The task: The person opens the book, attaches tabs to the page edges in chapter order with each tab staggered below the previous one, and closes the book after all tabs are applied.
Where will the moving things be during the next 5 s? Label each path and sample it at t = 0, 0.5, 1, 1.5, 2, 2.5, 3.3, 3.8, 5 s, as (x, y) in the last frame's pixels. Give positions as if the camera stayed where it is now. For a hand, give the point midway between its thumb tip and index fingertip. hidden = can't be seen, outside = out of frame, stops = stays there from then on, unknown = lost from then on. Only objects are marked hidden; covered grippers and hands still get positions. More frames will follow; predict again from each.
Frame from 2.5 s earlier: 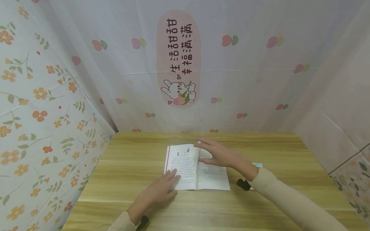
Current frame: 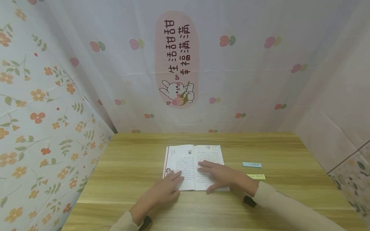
right hand: (204, 182) (212, 184) (214, 183) (215, 184) (220, 181) (220, 176) (220, 175) (218, 168) (203, 155)

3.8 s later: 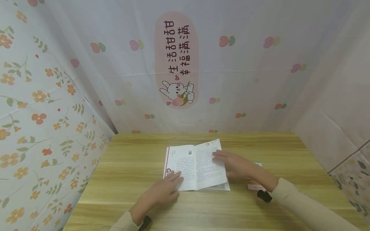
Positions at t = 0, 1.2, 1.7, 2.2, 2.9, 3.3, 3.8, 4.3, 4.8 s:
left hand: (182, 186) (179, 185) (175, 184) (164, 181) (173, 178) (183, 183) (195, 180) (197, 179) (198, 171)
right hand: (218, 168) (204, 155) (192, 154) (191, 168) (196, 182) (200, 185) (208, 185) (211, 185) (211, 185)

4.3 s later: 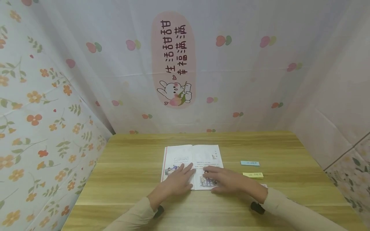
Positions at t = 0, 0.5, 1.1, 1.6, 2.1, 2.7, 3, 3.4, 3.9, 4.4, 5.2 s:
left hand: (196, 178) (196, 171) (196, 157) (196, 152) (197, 152) (199, 169) (199, 180) (200, 190) (201, 197) (200, 195) (195, 183)

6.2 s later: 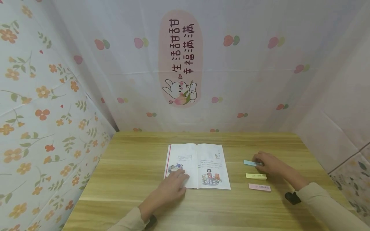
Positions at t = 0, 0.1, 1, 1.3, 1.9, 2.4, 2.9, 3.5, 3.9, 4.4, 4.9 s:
blue sticky tab pad: (253, 164) (253, 164) (248, 162) (244, 163) (237, 166) (235, 168) (232, 170) (228, 171) (222, 171) (216, 174) (210, 177)
left hand: (188, 183) (188, 183) (187, 183) (188, 183) (188, 184) (188, 184) (188, 184) (188, 183) (188, 180) (201, 176) (206, 179)
right hand: (257, 166) (257, 166) (252, 165) (248, 166) (242, 168) (239, 171) (236, 172) (232, 174) (226, 175) (219, 177) (214, 179)

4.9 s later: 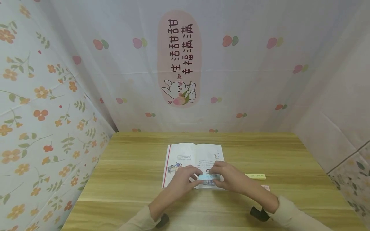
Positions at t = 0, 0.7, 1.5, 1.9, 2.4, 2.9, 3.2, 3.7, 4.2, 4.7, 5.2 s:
blue sticky tab pad: (209, 177) (209, 179) (209, 179) (209, 180) (210, 181) (211, 183) (211, 183) (210, 186) (221, 200) (230, 209) (231, 211)
single blue sticky tab: hidden hidden hidden hidden hidden (208, 179) (209, 178) (213, 173) (228, 161) stops
left hand: (205, 179) (204, 181) (204, 182) (204, 182) (205, 183) (206, 185) (206, 186) (205, 189) (216, 202) (224, 211) (225, 214)
right hand: (213, 179) (213, 182) (214, 183) (214, 183) (217, 185) (212, 182) (211, 181) (219, 175) (234, 162) stops

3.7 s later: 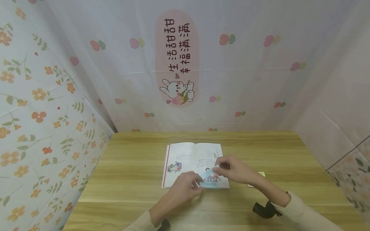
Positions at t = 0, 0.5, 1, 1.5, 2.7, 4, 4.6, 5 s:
blue sticky tab pad: (209, 185) (220, 199) (230, 207) stops
single blue sticky tab: (212, 172) (227, 159) (229, 159) (229, 160) (217, 166) (227, 158) stops
left hand: (204, 188) (216, 200) (224, 210) (225, 212) (211, 171) (221, 158) stops
right hand: (218, 174) (233, 161) (236, 160) (236, 161) (224, 170) (235, 160) stops

